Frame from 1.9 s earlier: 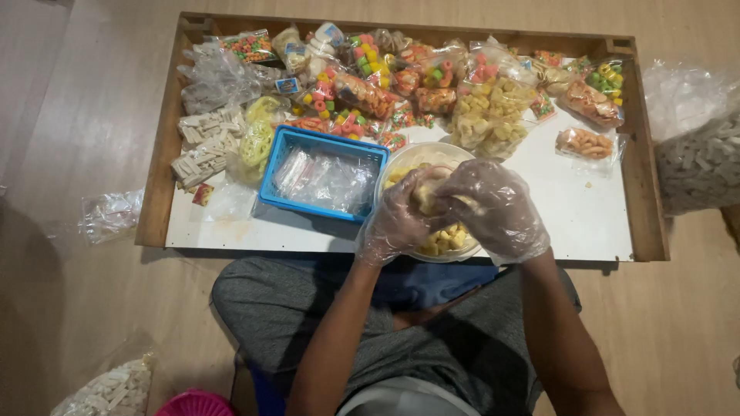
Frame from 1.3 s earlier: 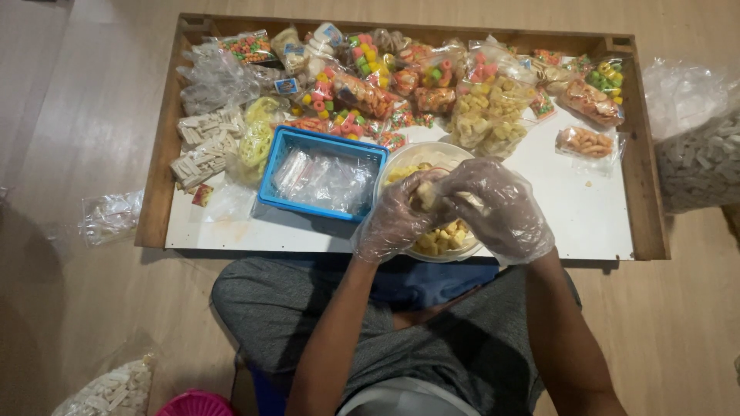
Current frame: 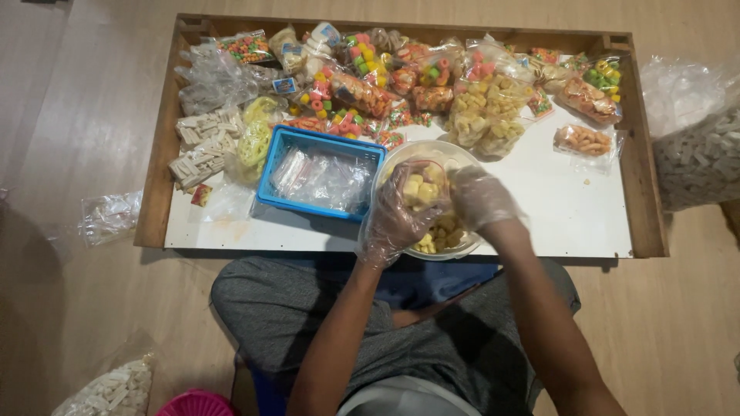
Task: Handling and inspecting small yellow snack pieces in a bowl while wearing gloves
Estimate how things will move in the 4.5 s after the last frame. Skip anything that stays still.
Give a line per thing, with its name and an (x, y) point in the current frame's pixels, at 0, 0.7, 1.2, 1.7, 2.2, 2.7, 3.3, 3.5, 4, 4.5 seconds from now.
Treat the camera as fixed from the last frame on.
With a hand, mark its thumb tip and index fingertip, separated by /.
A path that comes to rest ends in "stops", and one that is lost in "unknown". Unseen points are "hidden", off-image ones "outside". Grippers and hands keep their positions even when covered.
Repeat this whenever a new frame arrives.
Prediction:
left hand: (454, 206)/(432, 162) (454, 202)/(436, 169) (464, 210)/(437, 170) (455, 208)/(438, 167) (462, 215)/(442, 176) (456, 218)/(438, 179) (465, 221)/(448, 172) (460, 211)/(450, 181) (456, 205)/(437, 156) (453, 212)/(429, 162)
right hand: (451, 194)/(460, 184) (454, 183)/(452, 163) (455, 184)/(454, 169) (432, 219)/(429, 188) (454, 205)/(450, 194) (463, 183)/(459, 184) (436, 201)/(442, 191) (436, 200)/(444, 181) (451, 198)/(451, 187) (481, 172)/(486, 162)

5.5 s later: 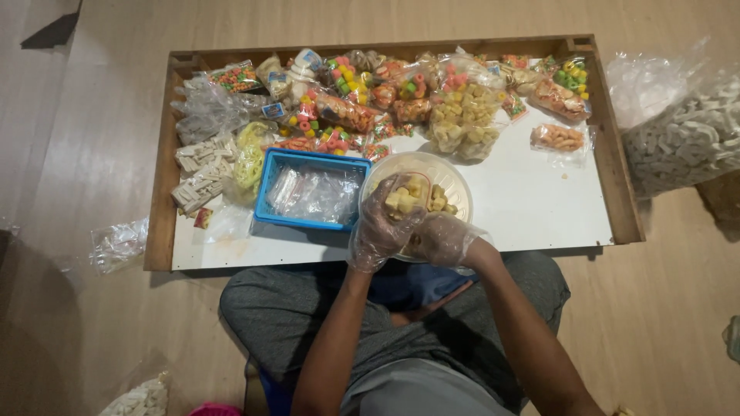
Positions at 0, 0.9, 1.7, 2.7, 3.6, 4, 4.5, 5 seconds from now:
left hand: (422, 207)/(405, 173) (422, 212)/(406, 176) (423, 213)/(412, 188) (441, 223)/(416, 177) (430, 215)/(407, 177) (430, 213)/(406, 177) (431, 215)/(409, 178) (435, 220)/(405, 172)
right hand: (410, 251)/(423, 245) (405, 243)/(413, 231) (443, 189)/(447, 172) (418, 212)/(416, 201) (418, 215)/(433, 215) (440, 199)/(431, 176) (436, 191)/(423, 185) (432, 197)/(422, 192)

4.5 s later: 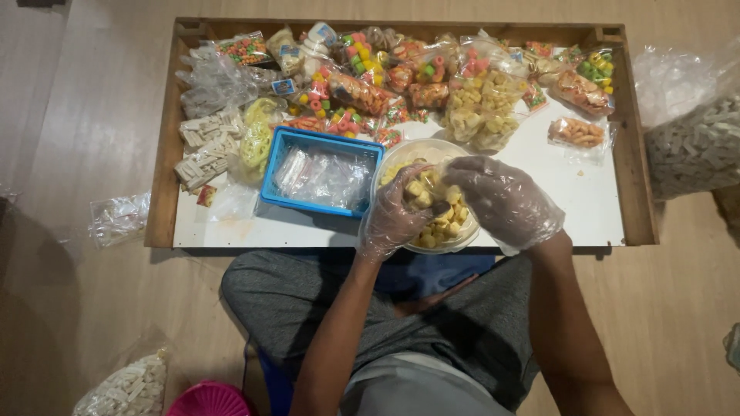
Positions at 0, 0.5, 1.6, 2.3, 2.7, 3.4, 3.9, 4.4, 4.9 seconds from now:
left hand: (449, 205)/(428, 165) (453, 211)/(425, 158) (436, 198)/(421, 150) (446, 206)/(420, 149) (451, 210)/(427, 173) (440, 209)/(423, 161) (448, 212)/(426, 155) (446, 206)/(427, 164) (456, 217)/(438, 169)
right hand: (460, 181)/(447, 173) (454, 186)/(444, 180) (437, 196)/(441, 188) (434, 199)/(435, 193) (453, 207)/(448, 204) (426, 220)/(438, 188) (437, 216)/(438, 198) (438, 211)/(430, 201) (449, 201)/(445, 202)

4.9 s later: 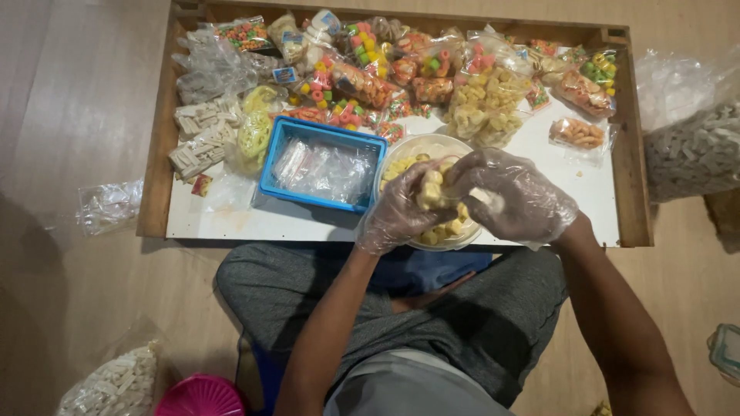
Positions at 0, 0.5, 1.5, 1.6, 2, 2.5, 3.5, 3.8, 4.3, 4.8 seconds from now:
small clear zip bag of yellow snack pieces: (435, 188) (434, 184) (433, 180) (432, 180) (431, 186) (435, 178) (445, 175) stops
left hand: (464, 215)/(448, 166) (466, 223)/(450, 172) (456, 198)/(435, 160) (452, 198)/(433, 162) (449, 203)/(430, 167) (460, 194)/(440, 153) (482, 219)/(478, 220) (500, 232)/(505, 225) (497, 232)/(489, 220) (491, 234)/(483, 228)
right hand: (460, 199)/(456, 200) (465, 185)/(465, 187) (481, 179)/(474, 169) (480, 176)/(468, 163) (465, 182)/(457, 143) (444, 181)/(450, 168) (482, 145)/(493, 116) (506, 116)/(517, 105) (572, 155)/(546, 105) (587, 149)/(572, 107)

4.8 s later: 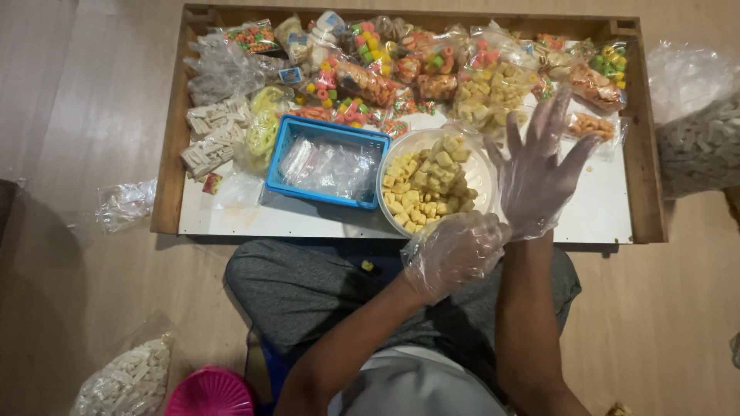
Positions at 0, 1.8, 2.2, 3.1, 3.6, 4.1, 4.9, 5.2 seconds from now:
left hand: (492, 226)/(484, 220) (496, 205)/(502, 205) (502, 229)/(502, 218) (476, 216)/(478, 211) (490, 210)/(487, 198) (482, 227)/(477, 228) (432, 158)/(458, 162) (400, 130)/(426, 114)
right hand: (585, 137)/(570, 95) (452, 149)/(492, 106) (446, 141)/(484, 103) (601, 136)/(585, 84) (632, 146)/(604, 78) (709, 159)/(677, 73) (529, 207)/(532, 164) (436, 220)/(445, 203)

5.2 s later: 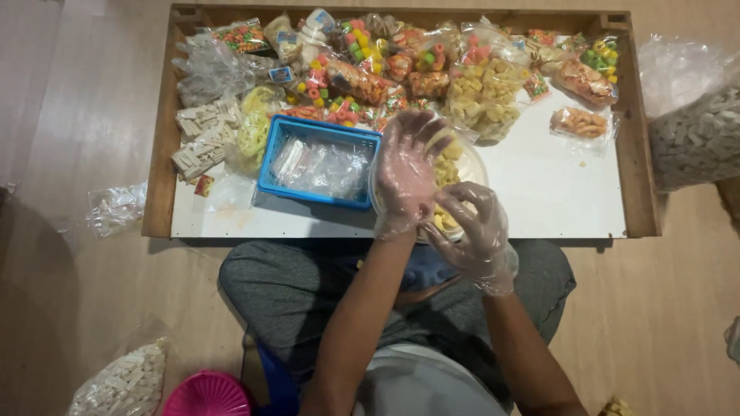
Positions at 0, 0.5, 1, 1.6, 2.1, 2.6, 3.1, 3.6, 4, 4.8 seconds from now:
small clear zip bag of yellow snack pieces: (445, 156) (445, 156) (445, 156) (449, 153) (440, 153) (422, 164) (426, 174) (422, 173) (412, 173) (412, 170)
yellow snack piece: hidden hidden hidden hidden hidden hidden hidden (451, 165) (429, 168) hidden
left hand: (388, 128)/(414, 111) (364, 134)/(383, 82) (426, 135)/(424, 115) (453, 173)/(433, 133) (462, 185)/(430, 125) (448, 187)/(415, 144) (448, 193)/(436, 152) (453, 201)/(431, 155) (450, 200)/(429, 153) (448, 200)/(436, 154)
right hand: (425, 218)/(434, 201) (416, 242)/(413, 238) (436, 239)/(434, 231) (460, 171)/(480, 144) (445, 175)/(447, 163) (447, 199)/(446, 187) (434, 199)/(439, 200) (454, 168)/(457, 155) (432, 185)/(432, 179) (447, 178)/(442, 173)

